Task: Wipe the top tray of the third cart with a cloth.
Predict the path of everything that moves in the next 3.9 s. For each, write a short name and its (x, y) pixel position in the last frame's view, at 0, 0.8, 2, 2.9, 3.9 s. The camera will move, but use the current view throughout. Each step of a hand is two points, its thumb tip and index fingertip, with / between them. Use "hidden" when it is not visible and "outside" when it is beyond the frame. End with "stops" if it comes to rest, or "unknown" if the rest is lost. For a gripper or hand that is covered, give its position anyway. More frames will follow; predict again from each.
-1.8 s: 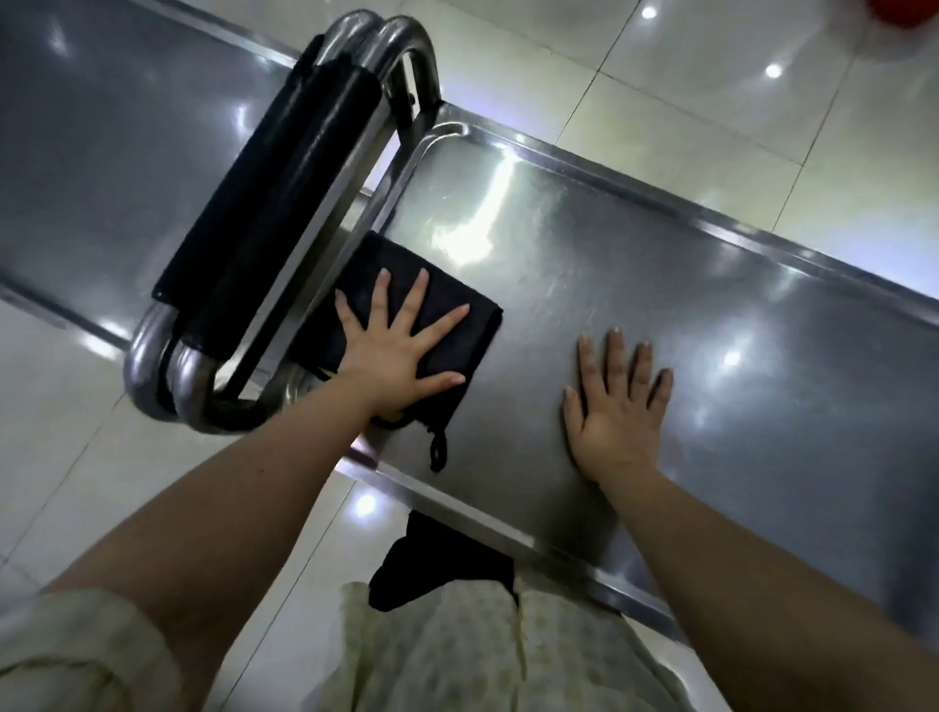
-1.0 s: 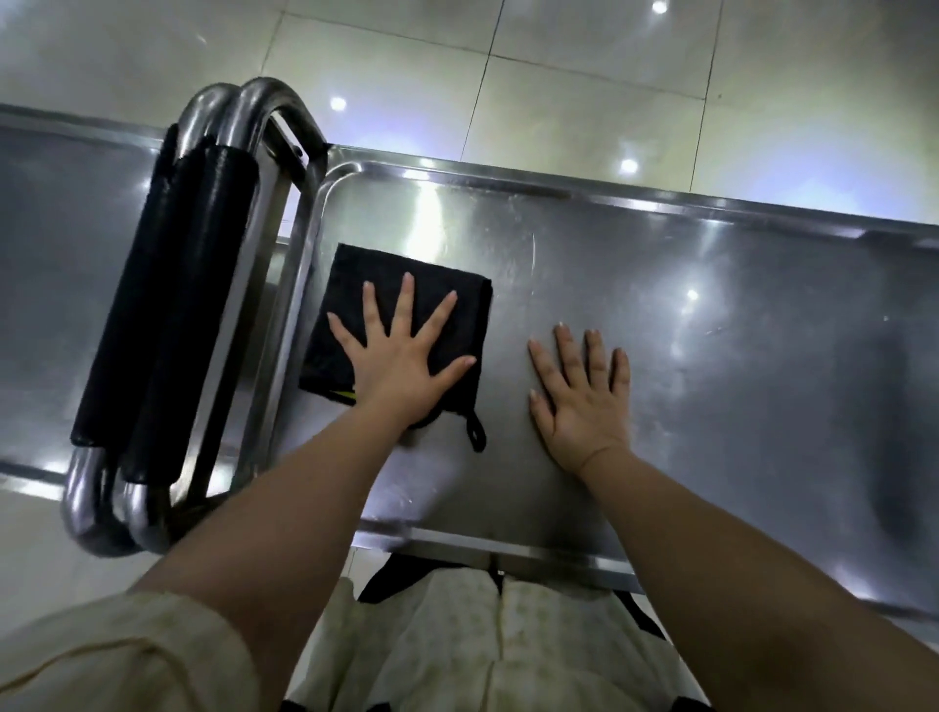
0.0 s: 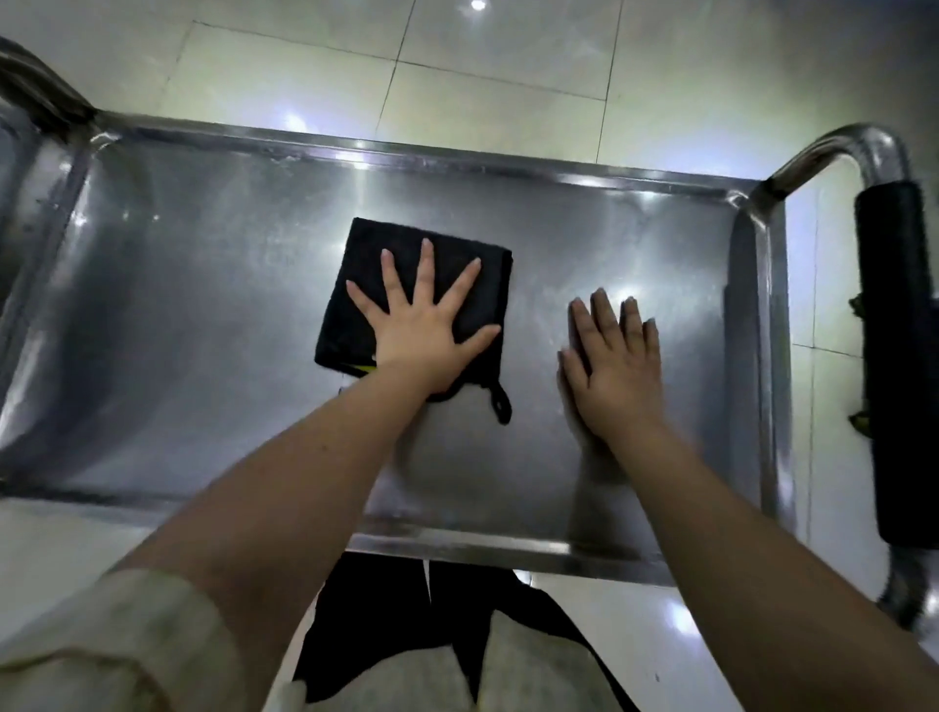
black and yellow cloth: (417, 308) (501, 458) (526, 262) (505, 467) (443, 552)
left hand: (499, 314)/(472, 249) (575, 504)/(563, 431) (422, 244)/(423, 201) (448, 305)/(450, 260) (413, 507)/(408, 484)
right hand: (570, 349)/(581, 303) (602, 347)/(598, 306) (493, 241)/(515, 192) (463, 466)/(477, 402) (499, 526)/(502, 509)

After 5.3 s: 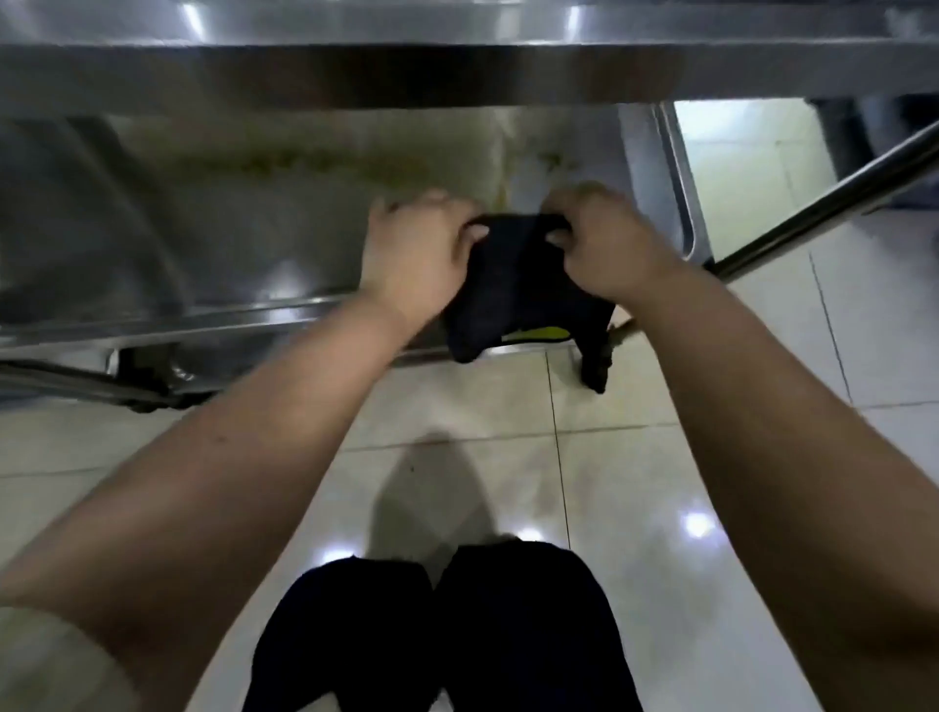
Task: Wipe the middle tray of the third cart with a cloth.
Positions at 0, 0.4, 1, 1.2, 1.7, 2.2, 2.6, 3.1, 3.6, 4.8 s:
black and yellow cloth: (521, 283) (511, 262) (503, 122) (500, 95) (520, 238) (478, 86) (594, 78) (446, 61) (593, 68) (509, 205)
left hand: (475, 222)/(474, 215) (430, 156)/(425, 144) (402, 143)/(393, 104) (406, 142)/(398, 104) (401, 144)/(391, 102) (402, 142)/(392, 100) (402, 144)/(392, 101) (400, 145)/(374, 97) (403, 147)/(381, 100) (387, 149)/(376, 109)
right hand: (557, 230)/(547, 218) (497, 216)/(490, 177) (450, 110)/(466, 67) (445, 82)/(460, 42) (467, 218)/(470, 165) (420, 73)/(435, 32) (546, 61)/(571, 27) (391, 49)/(402, 8) (543, 53)/(566, 20) (459, 192)/(472, 143)

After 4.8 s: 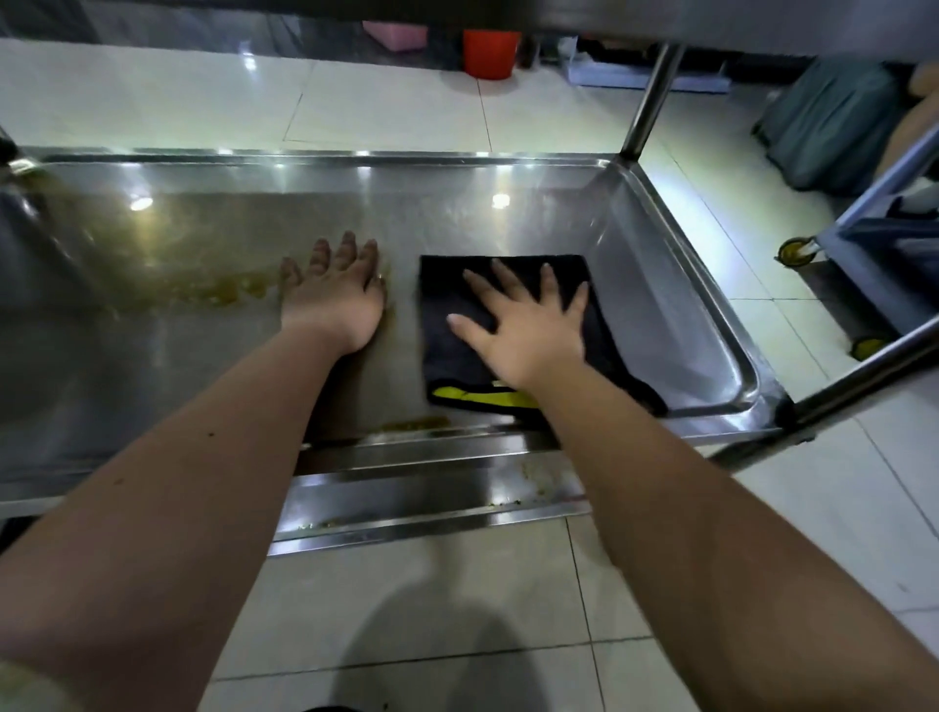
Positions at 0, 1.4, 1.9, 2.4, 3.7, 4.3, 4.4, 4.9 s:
black and yellow cloth: (516, 333) (362, 376) (556, 361) (350, 332) (374, 215) (349, 326) (351, 383) (379, 365)
left hand: (375, 275)/(367, 238) (223, 307)/(226, 265) (224, 308)/(228, 266) (221, 306)/(225, 262) (230, 296)/(223, 251) stops
right hand: (456, 317)/(473, 269) (273, 353)/(316, 295) (485, 343)/(515, 298) (275, 317)/(302, 266) (313, 203)/(338, 175) (281, 330)/(298, 271) (282, 389)/(294, 318) (316, 373)/(324, 306)

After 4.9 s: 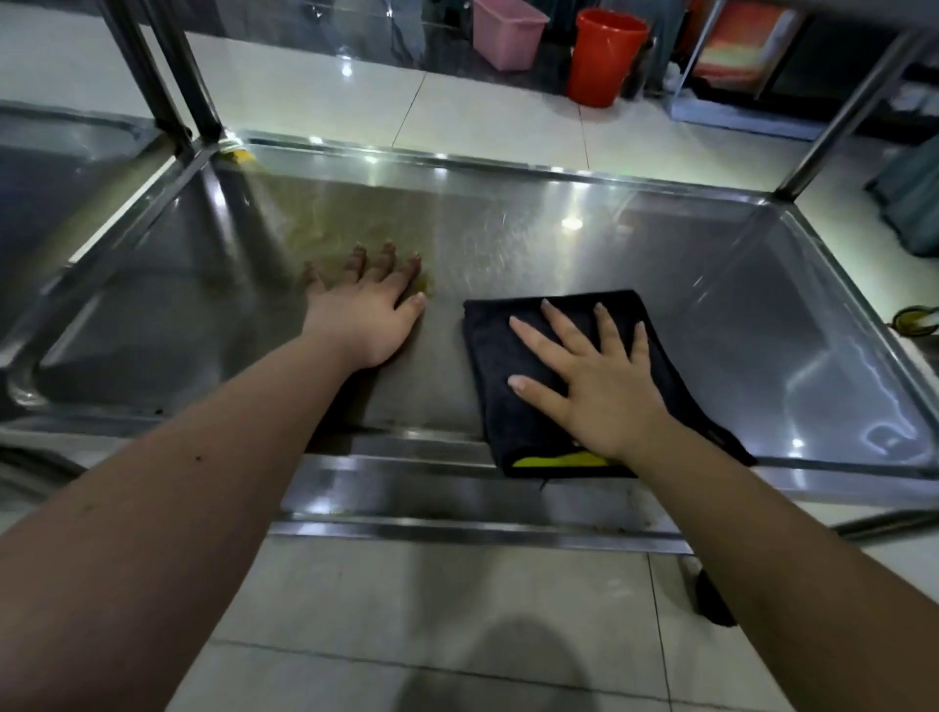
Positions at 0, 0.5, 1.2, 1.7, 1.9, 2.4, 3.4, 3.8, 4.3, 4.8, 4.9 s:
black and yellow cloth: (575, 383) (427, 388) (367, 274) (304, 386) (309, 382) (370, 226) (244, 381) (156, 359) (239, 219) (146, 360) (152, 365)
left hand: (420, 292)/(414, 252) (372, 245)/(379, 221) (435, 270)/(411, 228) (388, 400)/(367, 327) (410, 407)/(381, 318) (446, 238)/(418, 189) (333, 403)/(304, 314) (253, 370)/(234, 286) (315, 231)/(293, 182) (237, 392)/(224, 299) (243, 399)/(229, 303)
right hand: (519, 381)/(518, 315) (340, 373)/(369, 314) (479, 337)/(491, 292) (472, 325)/(492, 284) (447, 289)/(466, 253) (453, 293)/(470, 252) (378, 304)/(383, 262) (344, 323)/(364, 274) (346, 325)/(367, 272) (367, 330)/(381, 283) (430, 339)/(436, 291)

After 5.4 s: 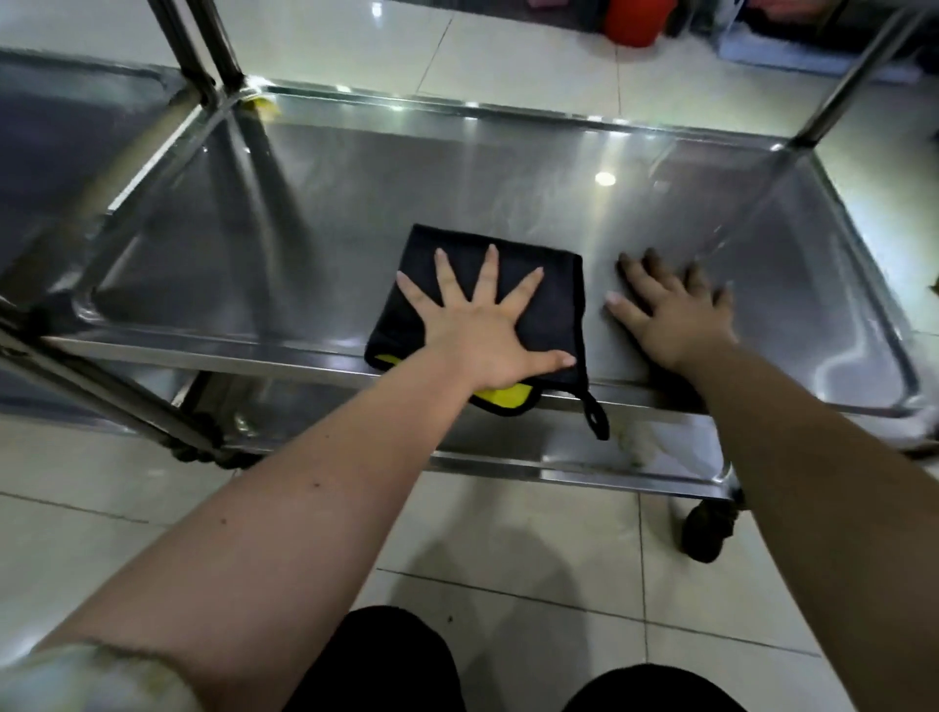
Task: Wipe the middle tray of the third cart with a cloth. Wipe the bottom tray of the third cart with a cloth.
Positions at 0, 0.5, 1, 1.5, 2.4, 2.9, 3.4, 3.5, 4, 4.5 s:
black and yellow cloth: (481, 316) (437, 309) (720, 333) (707, 333) (836, 592) (660, 555) (647, 441) (638, 437) (637, 467) (637, 479)
left hand: (582, 360)/(544, 269) (527, 341)/(484, 260) (821, 376)/(765, 290) (665, 278)/(694, 255) (796, 536)/(800, 518) (631, 530)/(629, 521) (615, 404)/(611, 377) (593, 408)/(586, 374) (567, 464)/(574, 431) (557, 423)/(554, 394)
right hand: (611, 299)/(625, 254) (688, 312)/(696, 270) (824, 298)/(828, 279) (751, 283)/(752, 262) (927, 569)/(891, 529) (710, 556)/(691, 534) (676, 433)/(694, 395) (633, 437)/(657, 398) (613, 482)/(628, 446) (608, 492)/(623, 455)

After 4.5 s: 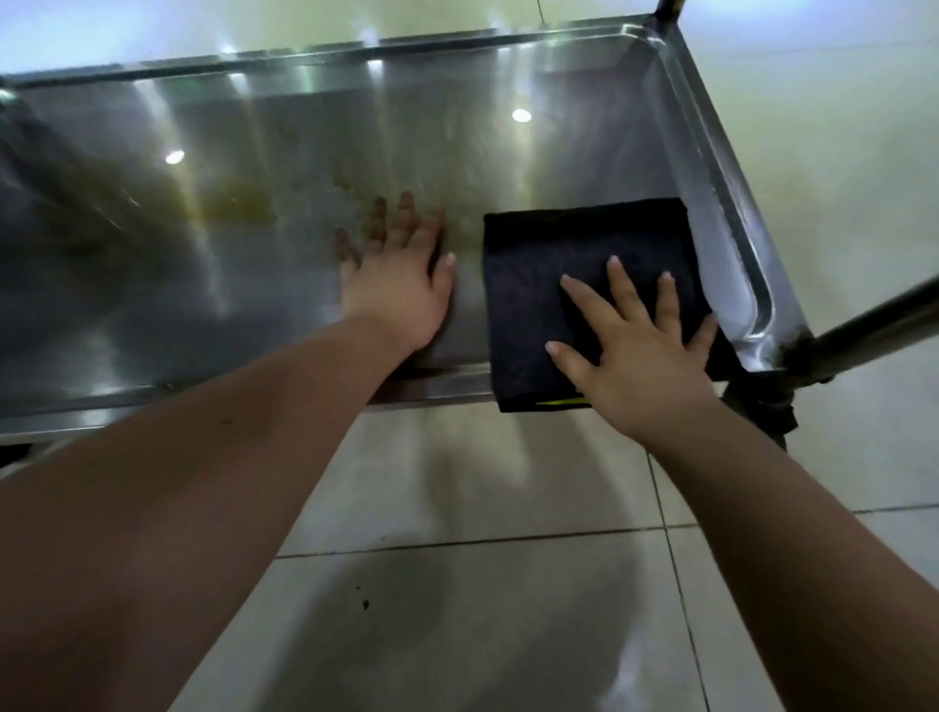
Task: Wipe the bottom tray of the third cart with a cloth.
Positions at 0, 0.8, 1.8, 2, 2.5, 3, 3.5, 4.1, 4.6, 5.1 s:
black and yellow cloth: (599, 304) (572, 164) (518, 312) (684, 292) (504, 274) (494, 191) (493, 228) (488, 273) (481, 274) (490, 276)
left hand: (445, 252)/(434, 209) (453, 253)/(447, 202) (351, 244)/(345, 198) (363, 254)/(355, 204) (356, 252)/(350, 201) (356, 248)/(353, 198) (355, 249)/(351, 198) (359, 251)/(355, 203) (399, 266)/(387, 226) (402, 248)/(379, 250)
right hand: (554, 340)/(569, 273) (508, 152)/(528, 111) (453, 325)/(470, 248) (607, 299)/(632, 231) (440, 261)/(437, 204) (432, 201)/(447, 154) (429, 234)/(442, 181) (423, 316)/(436, 251) (545, 267)/(565, 222) (553, 242)/(555, 202)

